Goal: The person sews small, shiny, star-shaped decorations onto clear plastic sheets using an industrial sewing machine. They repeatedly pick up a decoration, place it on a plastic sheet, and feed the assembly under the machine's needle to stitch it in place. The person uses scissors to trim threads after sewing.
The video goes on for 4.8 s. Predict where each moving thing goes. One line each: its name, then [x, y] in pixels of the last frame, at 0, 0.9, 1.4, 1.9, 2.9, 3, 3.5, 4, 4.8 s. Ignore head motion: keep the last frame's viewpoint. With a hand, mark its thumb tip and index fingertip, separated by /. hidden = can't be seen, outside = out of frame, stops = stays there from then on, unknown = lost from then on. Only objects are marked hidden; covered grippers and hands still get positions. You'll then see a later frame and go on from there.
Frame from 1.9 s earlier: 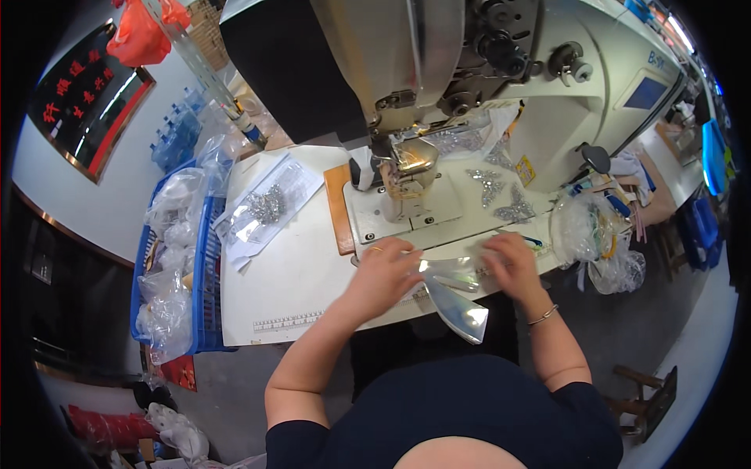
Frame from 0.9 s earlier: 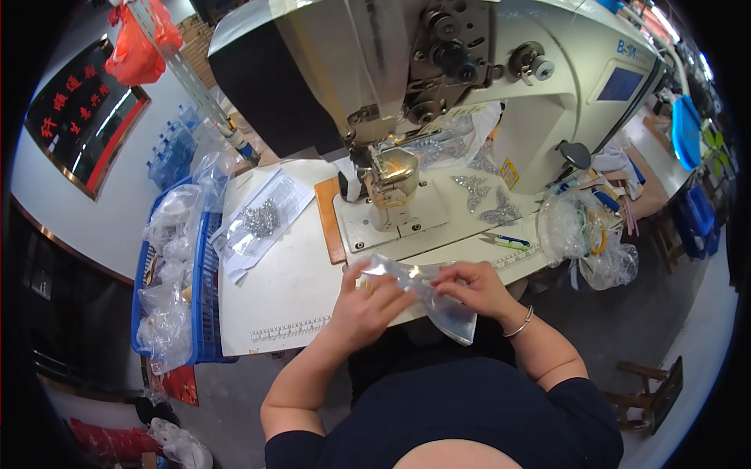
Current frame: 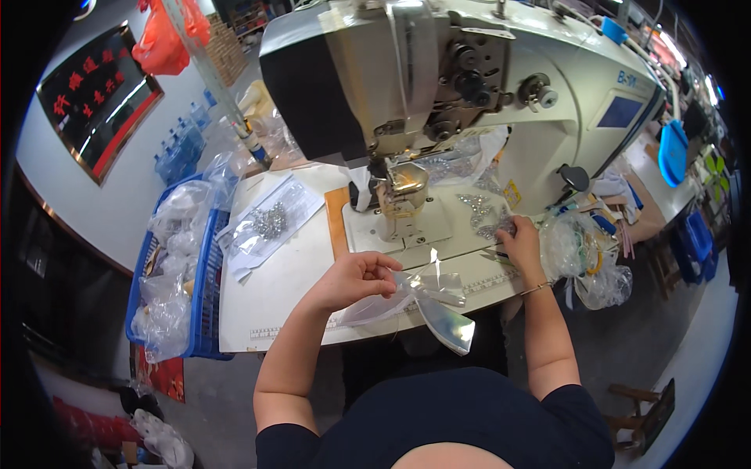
silver rhinestone butterfly decoration: [498, 227] [487, 236] [468, 247] [429, 254] [422, 263] [422, 263] [420, 263] [434, 241] [418, 249]
clear plastic bow-shaped sheet: [405, 279] [399, 279] [416, 276] [424, 271] [417, 278] [417, 278] [415, 279] [428, 256] [415, 264]
left hand: [393, 285]/[398, 270] [384, 271]/[393, 262] [389, 266]/[406, 248] [413, 270]/[411, 253] [408, 269]/[403, 265] [409, 269]/[404, 266] [408, 273]/[400, 270] [397, 299]/[404, 248] [405, 252]/[413, 244]
right hand: [499, 235]/[509, 222] [487, 235]/[493, 232] [480, 249]/[480, 245] [436, 278]/[432, 267] [432, 278]/[432, 272] [432, 278]/[431, 272] [426, 285]/[429, 277] [442, 254]/[447, 251] [415, 280]/[411, 267]

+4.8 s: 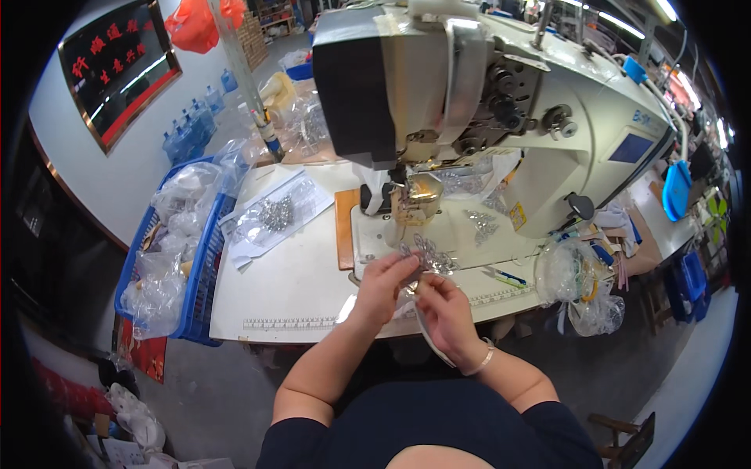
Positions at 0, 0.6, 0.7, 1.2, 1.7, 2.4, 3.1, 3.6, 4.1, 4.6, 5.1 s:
silver rhinestone butterfly decoration: [427, 258] [413, 289] [415, 294] [407, 293] [414, 286] [419, 296] [419, 297] [417, 296] [417, 294] stops
clear plastic bow-shaped sheet: [419, 273] [413, 296] [415, 300] [409, 297] [414, 295] [418, 303] [417, 304] [417, 303] [417, 304] [413, 303] [412, 298]
left hand: [413, 259]/[421, 253] [392, 289]/[412, 281] [390, 293]/[413, 283] [386, 295]/[408, 281] [403, 286]/[416, 272] [402, 303]/[418, 288] [399, 307]/[416, 288] [403, 325]/[418, 284] [405, 315]/[420, 289] [417, 306]/[414, 293] [413, 298]/[408, 289]
right hand: [419, 288]/[416, 275] [436, 284]/[442, 281] [436, 287]/[443, 284] [459, 298]/[463, 290] [431, 291]/[436, 275] [434, 288]/[447, 279] [435, 292]/[444, 284] [433, 293]/[441, 288] [434, 291]/[444, 283] [429, 295]/[440, 286] [430, 287]/[440, 285]

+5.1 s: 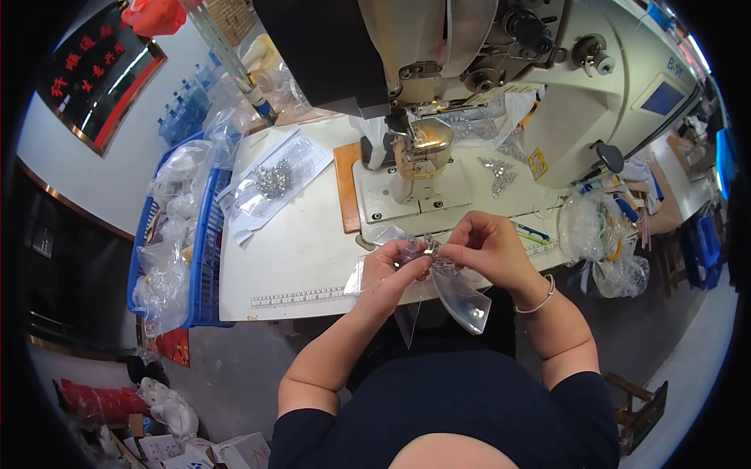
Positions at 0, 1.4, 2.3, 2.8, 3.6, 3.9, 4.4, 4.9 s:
left hand: [427, 261]/[421, 251] [399, 266]/[419, 238] [408, 270]/[422, 239] [406, 274]/[422, 240] [410, 269]/[424, 241] [413, 274]/[420, 239] stops

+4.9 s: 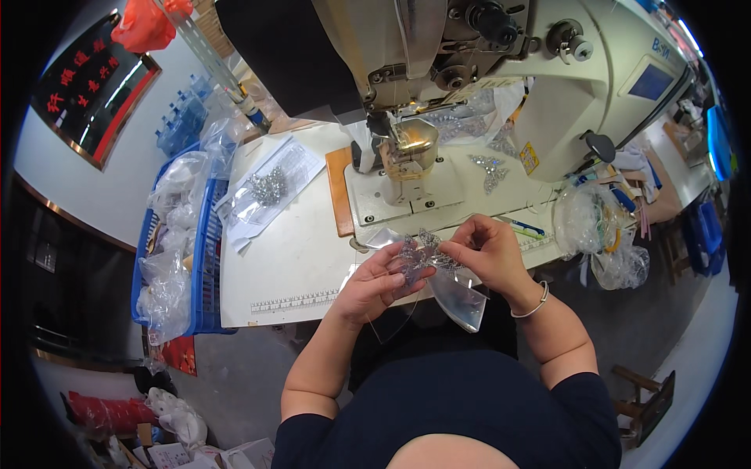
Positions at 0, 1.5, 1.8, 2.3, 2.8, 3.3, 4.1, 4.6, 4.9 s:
silver rhinestone butterfly decoration: [421, 252] [424, 254] [423, 255] [425, 254] [426, 255] [423, 253] [418, 248] [414, 240] [408, 237]
clear plastic bow-shaped sheet: [422, 261] [425, 265] [424, 266] [425, 266] [425, 266] [423, 265] [419, 258] [415, 253] [412, 250]
left hand: [403, 279]/[411, 241] [428, 271]/[418, 249] [425, 270]/[420, 249] [415, 263]/[423, 241] [413, 264]/[423, 242] [419, 261]/[422, 244] [417, 253]/[417, 240] [405, 246]/[403, 232] [403, 242]/[397, 228]
right hand: [445, 248]/[457, 247] [447, 254]/[462, 257] [443, 254]/[457, 253] [443, 251]/[457, 252] [445, 250]/[457, 249] [442, 255]/[454, 253] [437, 257]/[442, 254] [439, 254]/[442, 245] [432, 248]/[439, 244]

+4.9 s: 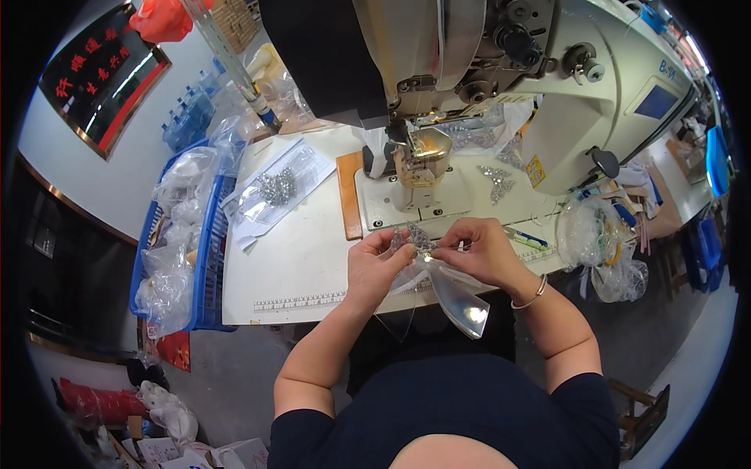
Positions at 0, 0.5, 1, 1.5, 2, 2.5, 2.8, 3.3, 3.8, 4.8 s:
silver rhinestone butterfly decoration: [417, 243] [416, 184] [415, 161] [403, 219] [410, 160] [415, 153] [413, 157] [412, 158] [409, 180] [406, 230]
clear plastic bow-shaped sheet: [420, 256] [414, 196] [412, 169] [397, 233] [407, 168] [409, 162] [407, 164] [404, 170] [407, 190] [407, 243]
green and blue thread snips: [528, 239] [528, 239] [528, 239] [528, 239] hidden hidden hidden hidden hidden [454, 235]
left hand: [411, 247]/[406, 233] [403, 186]/[398, 177] [401, 150]/[398, 149] [393, 224]/[388, 211] [398, 153]/[397, 147] [395, 148]/[399, 136] [392, 151]/[395, 137] [394, 152]/[396, 132] [390, 196]/[401, 172] [401, 253]/[393, 226]
right hand: [440, 254]/[447, 250] [434, 187]/[446, 190] [426, 150]/[438, 161] [421, 223]/[427, 223] [426, 154]/[437, 166] [433, 147]/[443, 158] [431, 148]/[444, 160] [434, 146]/[461, 154] [435, 188]/[443, 187] [458, 253]/[459, 225]

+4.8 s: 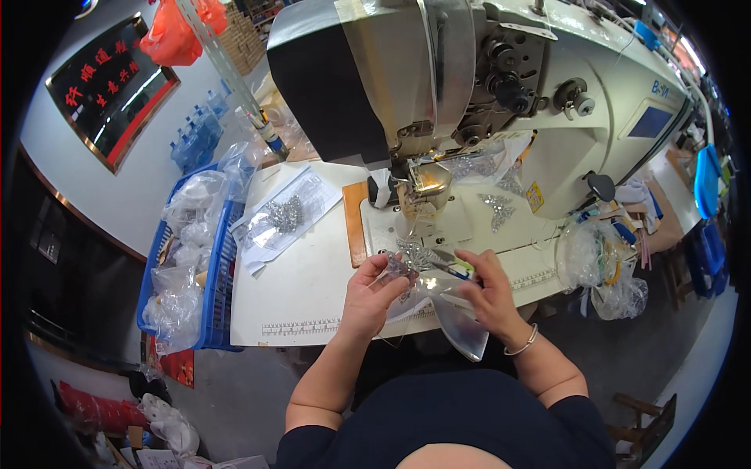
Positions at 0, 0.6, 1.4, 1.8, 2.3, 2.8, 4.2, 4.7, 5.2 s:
silver rhinestone butterfly decoration: [410, 260] [407, 266] [408, 270] [407, 269] [413, 264] [402, 271] [395, 264] [400, 269] [411, 283]
clear plastic bow-shaped sheet: [411, 272] [410, 277] [410, 280] [410, 280] [412, 273] [404, 271] [393, 260] [388, 256] [403, 275]
green and blue thread snips: [454, 266] [448, 277] [448, 277] [503, 249] [510, 259] stops
left hand: [405, 281]/[397, 256] [403, 288]/[396, 261] [404, 292]/[400, 266] [393, 285]/[391, 261] [396, 284]/[388, 247] [384, 272]/[388, 239] [377, 268]/[368, 239] [402, 284]/[390, 246] [378, 267]/[405, 245]
right hand: [459, 281]/[460, 255] [447, 290]/[449, 262] [448, 287]/[447, 265] [500, 260]/[506, 244] [442, 286]/[436, 265] [440, 270]/[431, 274] [456, 249]/[463, 226] [397, 272]/[391, 256] [407, 270]/[402, 261]

